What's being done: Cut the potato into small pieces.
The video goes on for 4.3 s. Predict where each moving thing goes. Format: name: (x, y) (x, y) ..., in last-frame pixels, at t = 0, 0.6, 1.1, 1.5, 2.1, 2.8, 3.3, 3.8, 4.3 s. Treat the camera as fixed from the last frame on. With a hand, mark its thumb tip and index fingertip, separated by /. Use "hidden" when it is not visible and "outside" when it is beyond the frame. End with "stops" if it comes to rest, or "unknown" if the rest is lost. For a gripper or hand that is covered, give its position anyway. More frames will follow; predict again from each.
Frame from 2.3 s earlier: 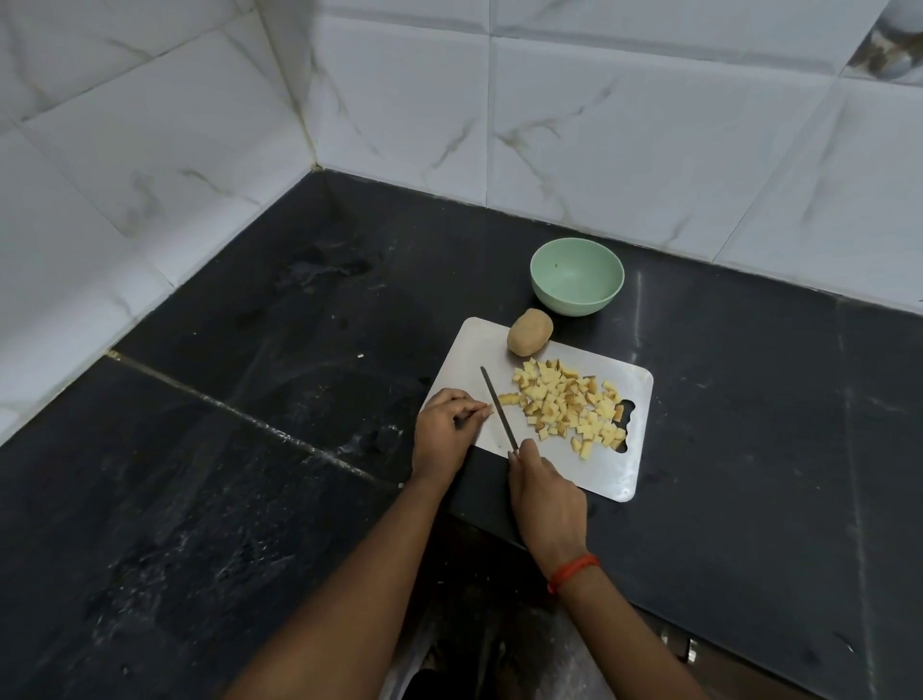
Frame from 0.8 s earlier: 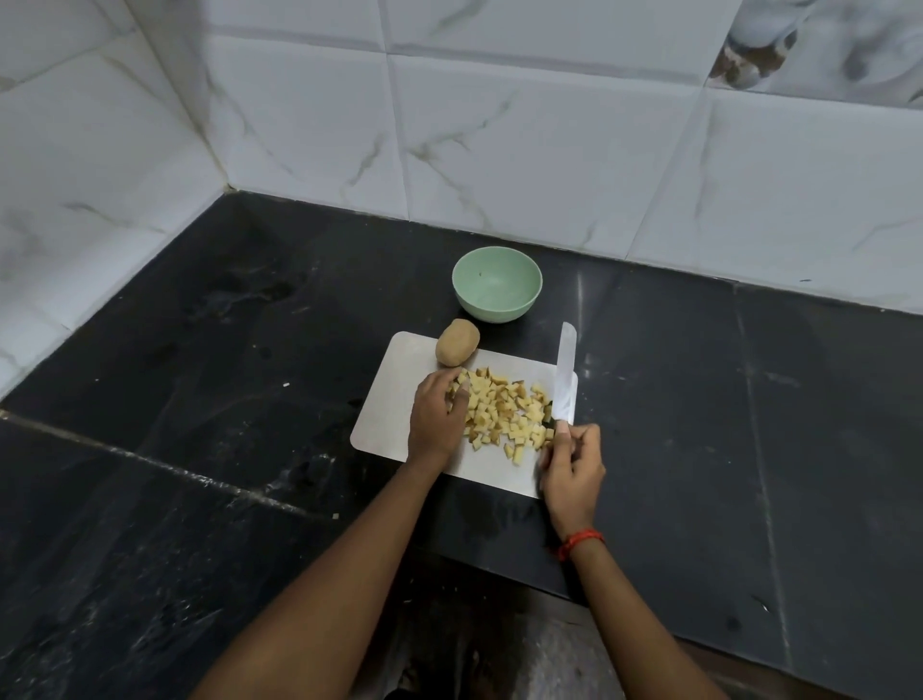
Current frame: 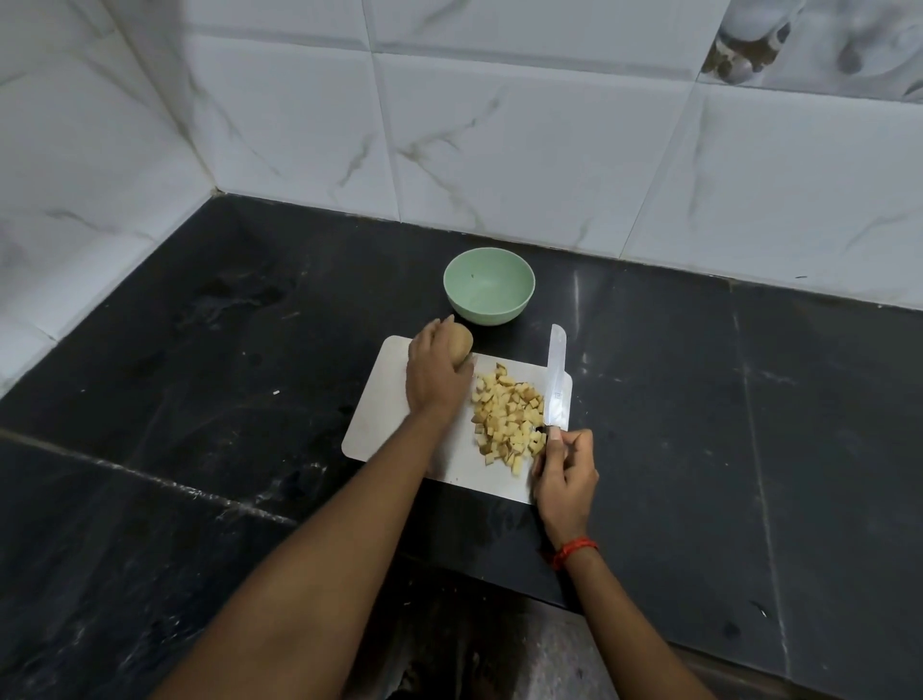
kitchen knife: (555, 390) (544, 389) (511, 392) (452, 412) (446, 419) (452, 436) (430, 388) (443, 460) (452, 495)
brown potato: (454, 343) (440, 418) (438, 420) (432, 419) (435, 420) (438, 419) (434, 410) (430, 418) (419, 418)
left hand: (467, 360)/(448, 321) (454, 437)/(442, 383) (435, 419)/(432, 391) (440, 418)/(430, 396) (424, 399)/(425, 405) (422, 396)/(420, 411) (424, 396)/(423, 411) (417, 396)/(413, 413) (416, 398)/(413, 414)
right hand: (556, 432)/(553, 451) (548, 432)/(549, 451) (517, 437)/(524, 448) (462, 452)/(467, 444) (464, 469)/(462, 448) (469, 487)/(467, 467) (442, 436)/(440, 397) (465, 518)/(451, 498) (462, 544)/(470, 555)

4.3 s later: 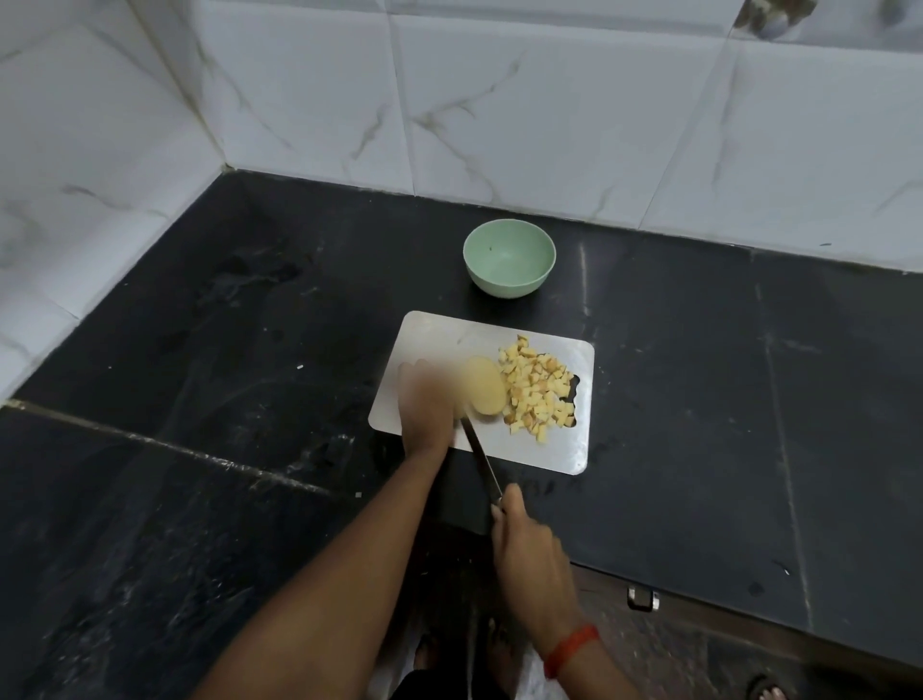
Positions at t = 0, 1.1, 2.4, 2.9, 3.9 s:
kitchen knife: (482, 462) (566, 350) (562, 351) (562, 350) (457, 367)
brown potato: (444, 390) (433, 382) (449, 332) stops
potato half: (485, 387) (485, 387) (485, 385) (466, 403) (436, 390)
left hand: (441, 370)/(438, 385) (444, 417)/(436, 359) (497, 409)/(489, 359) (491, 450)/(472, 379) (442, 388)/(426, 371)
right hand: (493, 509)/(501, 519) (569, 397)/(570, 411) (564, 399)/(568, 406) (566, 399)/(568, 408) (473, 404)/(480, 416)

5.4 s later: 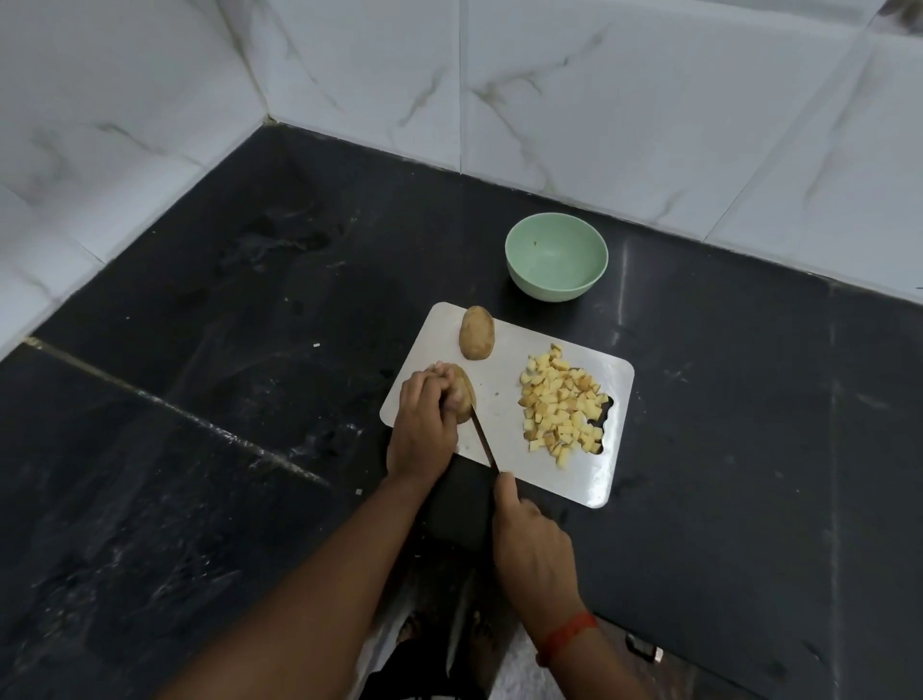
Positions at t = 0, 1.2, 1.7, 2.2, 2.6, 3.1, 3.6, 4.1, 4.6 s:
kitchen knife: (483, 440) (473, 409) (462, 383) (455, 376) (481, 459) (475, 394) (462, 397) (459, 392) (444, 366)
right hand: (513, 511)/(502, 479) (488, 465)/(493, 475) (476, 441)/(472, 415) (472, 429)/(467, 394) (502, 528)/(500, 521) (483, 442)/(489, 455) (472, 447)/(480, 452) (480, 452)/(477, 426) (458, 415)/(458, 385)

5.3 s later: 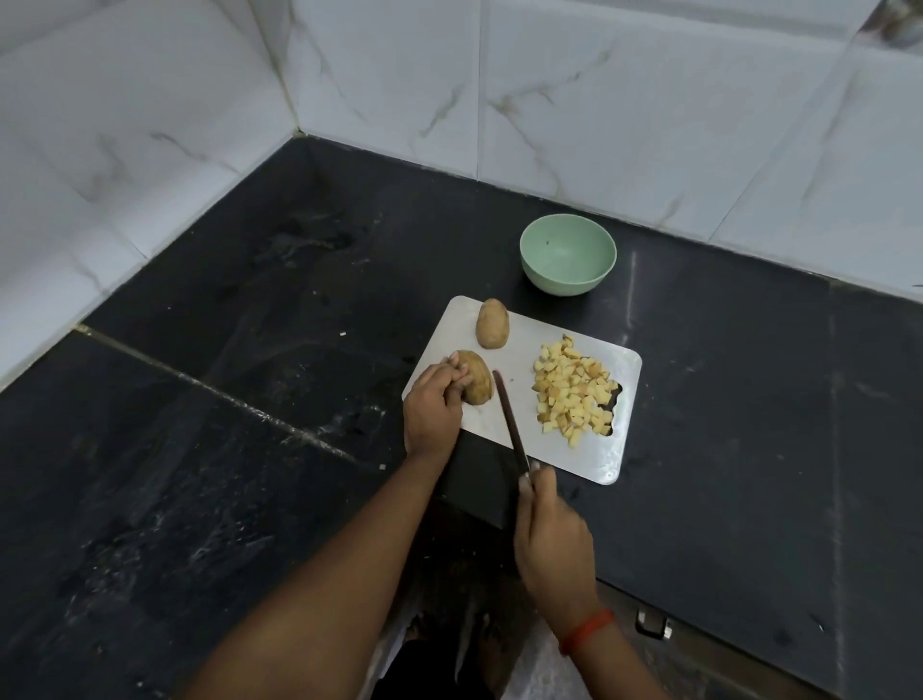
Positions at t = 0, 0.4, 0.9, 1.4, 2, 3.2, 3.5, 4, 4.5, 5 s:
kitchen knife: (513, 430) (485, 368) (473, 370) (533, 359) (553, 362) (544, 362) (498, 370) (473, 381) stops
brown potato: (492, 323) (492, 323) (492, 323) (492, 323) (492, 323) (478, 398) (466, 397) stops
potato half: (473, 377) (469, 377) (471, 377) (472, 378) (457, 328) (456, 319) stops
left hand: (457, 381)/(461, 370) (463, 391)/(446, 356) (459, 393)/(454, 368) (479, 407)/(473, 344) (461, 349)/(474, 316) (499, 422)/(461, 378) (485, 412)/(454, 372) (477, 401)/(457, 376) (475, 398)/(457, 383) (473, 398)/(458, 385)
right hand: (521, 485)/(524, 493) (495, 411)/(500, 422) (488, 419)/(495, 426) (535, 409)/(529, 419) (554, 411)/(547, 418) (547, 414)/(547, 420) (517, 424)/(515, 420) (499, 422)/(501, 420) (508, 436)/(508, 432) (505, 432)/(502, 419)

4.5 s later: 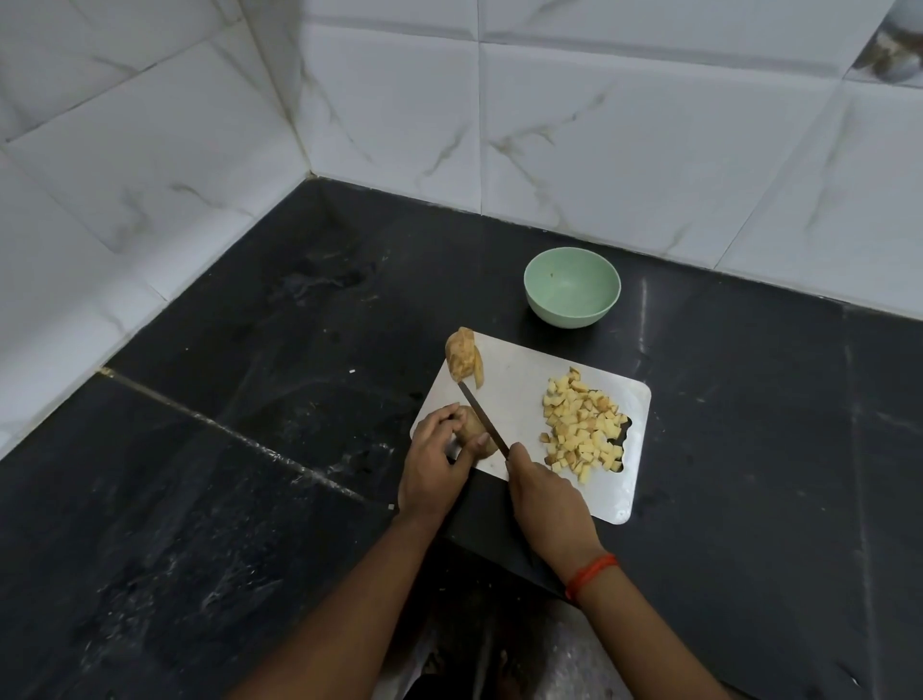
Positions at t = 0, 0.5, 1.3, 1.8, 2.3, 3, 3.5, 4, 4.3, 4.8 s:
kitchen knife: (487, 424) (485, 421) (521, 485) (495, 453) (472, 416) (466, 409) (506, 480) (489, 420) (469, 422) (457, 407)
left hand: (482, 436)/(464, 419) (480, 435)/(465, 422) (472, 441)/(461, 430) (476, 435)/(463, 432) (473, 435)/(465, 431) (466, 438)/(465, 430) (469, 436)/(461, 432) (464, 436)/(457, 423) (463, 437)/(457, 424) (455, 438)/(458, 428)
right hand: (517, 474)/(516, 470) (512, 470)/(509, 457) (552, 532)/(564, 545) (516, 493)/(530, 506) (503, 469)/(495, 439) (496, 459)/(488, 438) (545, 540)/(529, 504) (507, 468)/(511, 476) (498, 471)/(493, 446) (481, 448)/(471, 423)

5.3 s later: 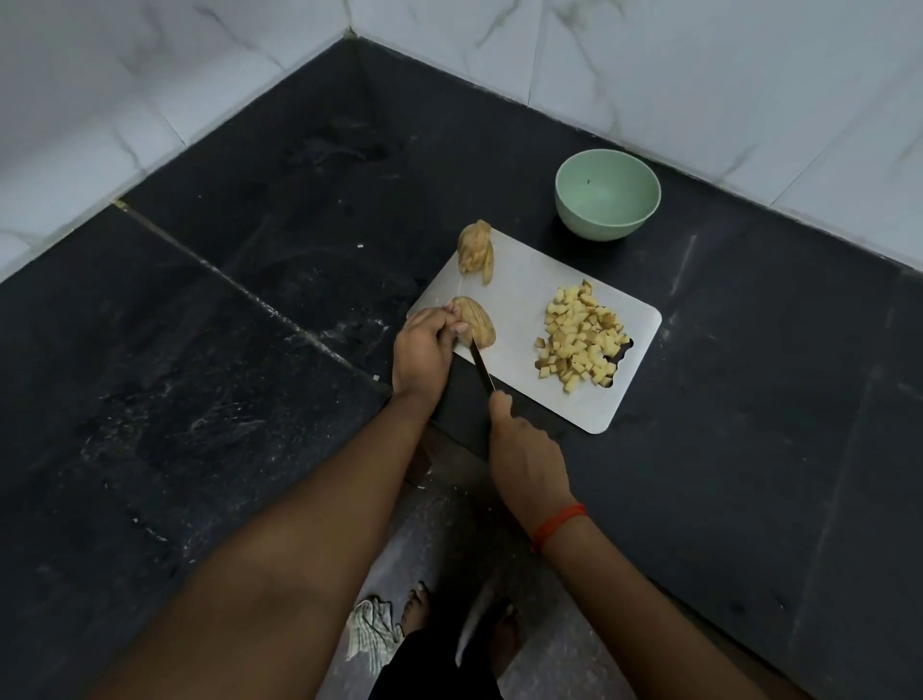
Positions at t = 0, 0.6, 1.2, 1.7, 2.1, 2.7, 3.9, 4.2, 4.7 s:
kitchen knife: (482, 369) (566, 317) (574, 315) (576, 316) (576, 316) (576, 315) (540, 319) (500, 323) (500, 329)
brown potato: (473, 322) (471, 323) (514, 295) (519, 263) (500, 310) (486, 334) stops
left hand: (459, 326)/(456, 324) (476, 352)/(456, 292) (507, 305)/(512, 288) (523, 268)/(524, 256) (504, 319)/(504, 311) (482, 339)/(480, 317) (494, 347)/(492, 315) (493, 345)/(489, 336) (487, 336)/(485, 339)
right hand: (508, 423)/(504, 395) (571, 371)/(573, 378) (578, 371)/(576, 379) (580, 369)/(575, 379) (578, 370)/(576, 380) (576, 370)/(574, 379) (543, 367)/(544, 379) (510, 363)/(516, 373) (510, 373)/(515, 377)

